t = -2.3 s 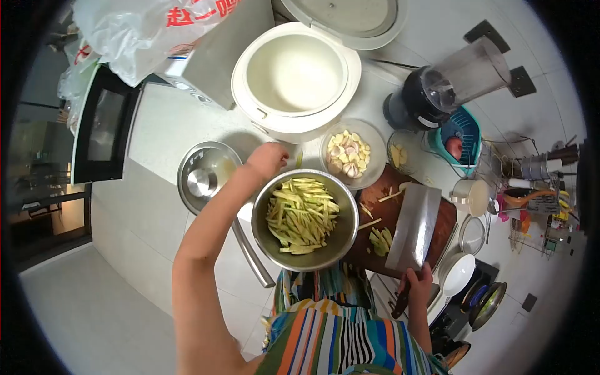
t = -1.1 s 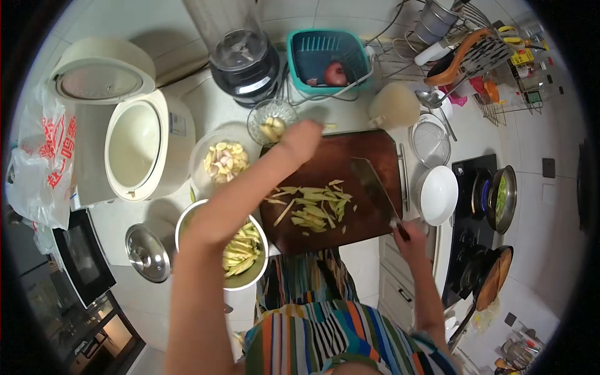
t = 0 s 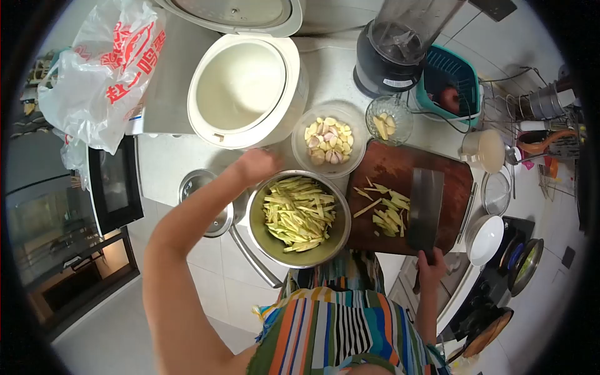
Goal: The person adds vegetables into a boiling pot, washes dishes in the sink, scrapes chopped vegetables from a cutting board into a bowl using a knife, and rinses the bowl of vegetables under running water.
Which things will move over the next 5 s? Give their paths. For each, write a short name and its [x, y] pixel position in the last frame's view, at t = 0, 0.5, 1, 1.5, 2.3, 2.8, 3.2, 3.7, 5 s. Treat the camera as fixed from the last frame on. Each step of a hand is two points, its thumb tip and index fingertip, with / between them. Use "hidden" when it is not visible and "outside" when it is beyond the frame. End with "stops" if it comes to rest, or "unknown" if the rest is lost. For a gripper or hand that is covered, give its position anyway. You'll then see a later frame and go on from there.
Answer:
steel cleaver with wooden handle: [426, 211] [444, 210] [463, 206] [451, 230] [411, 214] [346, 231] [319, 229] [427, 251] [372, 252]
bunch of chopped green vegetable strips: [389, 211] [389, 211] [389, 211] [389, 211] [407, 201] [337, 202] [292, 219] hidden hidden
left hand: [271, 166]/[276, 162] [268, 168]/[268, 163] [402, 196]/[402, 190] [432, 146]/[429, 143] [424, 220]/[421, 198] [350, 229]/[330, 214] [338, 243]/[310, 221] [312, 228]/[309, 223] [369, 244]/[363, 238]
right hand: [423, 253]/[426, 250] [439, 250]/[443, 247] [453, 249]/[458, 246] [444, 266]/[446, 264] [405, 246]/[406, 243] [361, 266]/[365, 261] [339, 265]/[343, 261] [417, 281]/[417, 279] [378, 288]/[378, 283]

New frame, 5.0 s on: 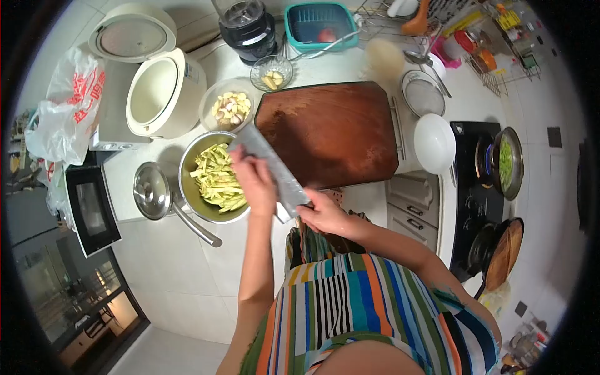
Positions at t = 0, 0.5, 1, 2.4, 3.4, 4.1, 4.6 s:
steel cleaver with wooden handle: [272, 171] [356, 153] [251, 191] [415, 349] [456, 359] [459, 340] [459, 330]
steel bowl of vegetable strips: [217, 177] [217, 177] [217, 177] [361, 259] [461, 349] [458, 338] [456, 335]
left hand: [263, 162]/[255, 158] [208, 166]/[203, 162] [174, 200]/[192, 172] [326, 296]/[329, 291] [447, 358]/[448, 354] [445, 351]/[445, 346] [441, 345]/[442, 342]
right hand: [298, 209]/[297, 204] [371, 187]/[368, 182] [299, 206]/[300, 204] [393, 367]/[397, 365] [449, 368]/[451, 366] [457, 350]/[457, 348] [456, 339]/[454, 337]

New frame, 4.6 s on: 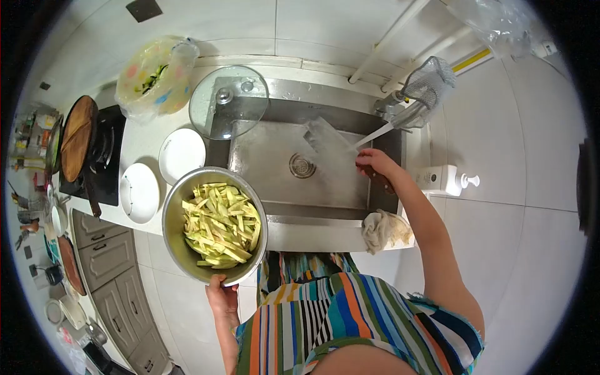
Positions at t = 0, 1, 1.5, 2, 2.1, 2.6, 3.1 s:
steel cleaver with wooden handle: [330, 148] [345, 225] [370, 251] [352, 265] [347, 280] [130, 188] [152, 202]
steel bowl of vegetable strips: [215, 226] [230, 215] [296, 190] [294, 207] stops
left hand: [221, 274]/[221, 266] [222, 233]/[224, 228] [274, 189]/[264, 182] [310, 194]/[309, 169] [299, 219]/[290, 188] [255, 258]/[251, 242] [180, 241]/[194, 232]
right hand: [356, 160]/[356, 161] [367, 259]/[365, 242] [368, 317]/[380, 299] [361, 331]/[370, 310] [359, 329]/[362, 306] [170, 224]/[153, 212] [188, 231]/[181, 213]

